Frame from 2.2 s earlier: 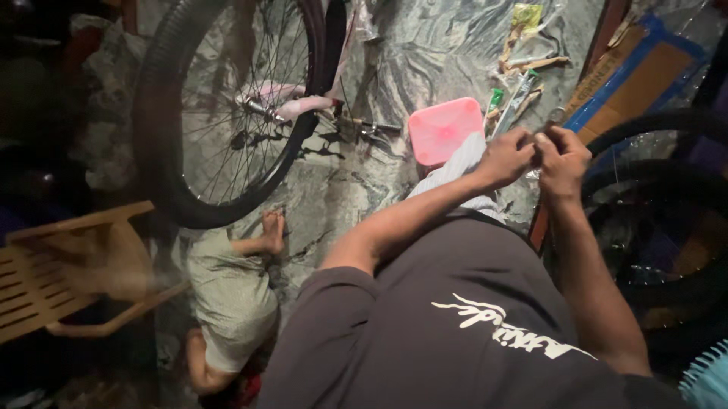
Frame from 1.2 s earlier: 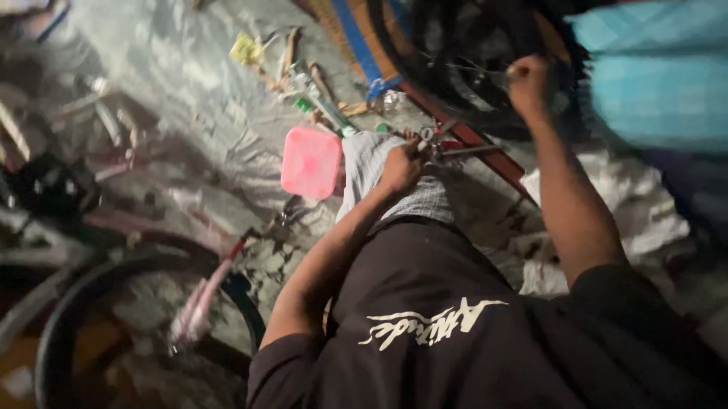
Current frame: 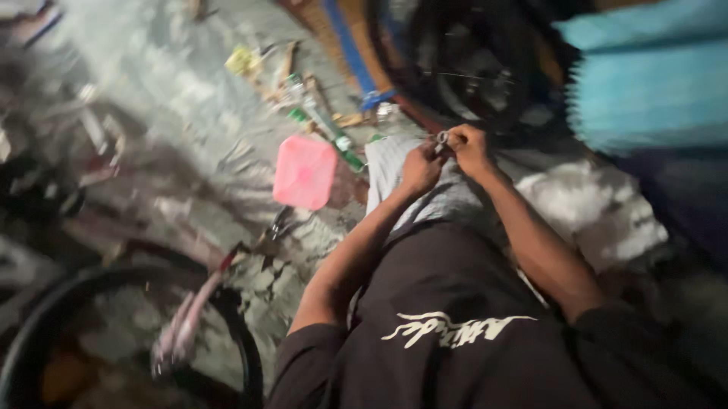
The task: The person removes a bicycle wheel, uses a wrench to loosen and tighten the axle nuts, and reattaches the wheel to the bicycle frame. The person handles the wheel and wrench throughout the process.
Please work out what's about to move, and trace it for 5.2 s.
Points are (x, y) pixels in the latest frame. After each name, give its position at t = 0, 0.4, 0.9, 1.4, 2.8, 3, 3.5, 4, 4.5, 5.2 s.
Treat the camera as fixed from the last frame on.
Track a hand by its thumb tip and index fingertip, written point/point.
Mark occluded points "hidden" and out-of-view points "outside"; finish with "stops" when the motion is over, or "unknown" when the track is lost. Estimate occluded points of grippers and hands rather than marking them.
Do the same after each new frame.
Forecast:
small metal wrench: (440, 142) (479, 117) (499, 85) (496, 77) hidden hidden hidden (503, 50) (451, 84) (357, 144)
bicycle wheel with narrow black tyre: hidden hidden hidden hidden (555, 69) (552, 68) (560, 115) (547, 243) (521, 239) (396, 117)
bicycle wheel with knobby black tyre: (455, 48) (455, 48) (455, 48) (455, 48) (429, 61) (431, 61) (446, 63) (441, 75) (472, 63) (472, 63)
bicycle wheel with knobby black tyre: (483, 70) (483, 70) (483, 70) (483, 70) (478, 100) (478, 98) (487, 98) (481, 105) (511, 87) (511, 87)
left hand: (449, 155)/(446, 149) (478, 128)/(477, 123) (499, 92)/(495, 91) (499, 84)/(494, 87) (515, 75)/(476, 82) (521, 68)/(484, 77) (539, 55)/(496, 64) (540, 54)/(495, 63) (425, 103)/(421, 103) (346, 161)/(343, 171)
right hand: (452, 139)/(452, 137) (573, 59)/(575, 59) (565, 68)/(581, 55) (553, 67)/(556, 63) (587, 72)/(598, 65) (576, 76)/(590, 66) (590, 157)/(596, 154) (566, 266)/(571, 279) (538, 269)/(549, 278) (438, 147)/(441, 137)

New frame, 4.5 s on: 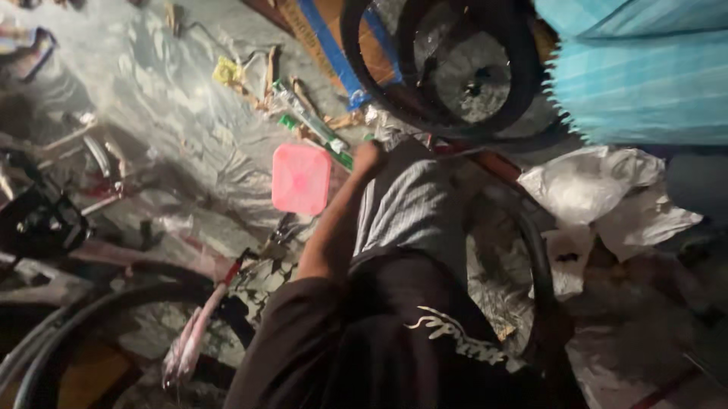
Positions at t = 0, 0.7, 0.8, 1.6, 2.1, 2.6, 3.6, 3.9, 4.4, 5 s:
small metal wrench: (400, 134) (310, 224) (298, 236) hidden hidden (209, 342) (210, 317) (190, 303) (155, 280) (114, 253)
bicycle wheel with narrow black tyre: (510, 276) (335, 199) (296, 213) (224, 357) (231, 349) (231, 341) (222, 311) (209, 296) (177, 263) (104, 239)
left hand: (384, 148)/(381, 147) (307, 235)/(308, 242) (311, 241)/(311, 241) (250, 348)/(237, 348) (242, 344)/(230, 345) (234, 334)/(220, 343) (229, 311)/(216, 322) (210, 296)/(201, 304) (185, 275)/(176, 280) (139, 251)/(123, 263)
right hand: (529, 311)/(543, 320) (388, 221)/(388, 212) (356, 230)/(352, 221) (272, 360)/(270, 347) (323, 331)/(321, 317) (313, 312)/(311, 297) (210, 225)/(209, 212) (196, 217)/(196, 205) (158, 217)/(156, 205) (172, 202)/(169, 190)

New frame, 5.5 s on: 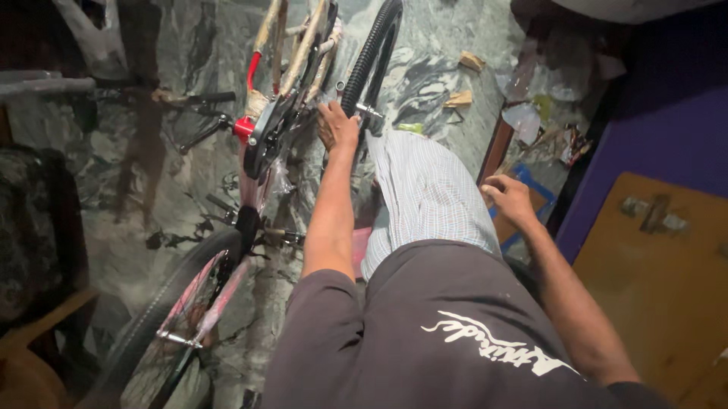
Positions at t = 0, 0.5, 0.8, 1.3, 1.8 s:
small metal wrench: (339, 92) (343, 107) (339, 117) (367, 127) (371, 120)
bicycle wheel with narrow black tyre: (363, 105) (364, 113) (376, 119) (354, 114) (354, 114)
left hand: (359, 117)/(337, 107) (351, 122)/(337, 112) (348, 132)/(341, 123) (379, 128)/(380, 134) (332, 103)/(339, 96)
right hand: (485, 189)/(487, 182) (428, 149)/(430, 138) (428, 139)/(429, 125) (433, 113)/(429, 104) (349, 119)/(341, 112)

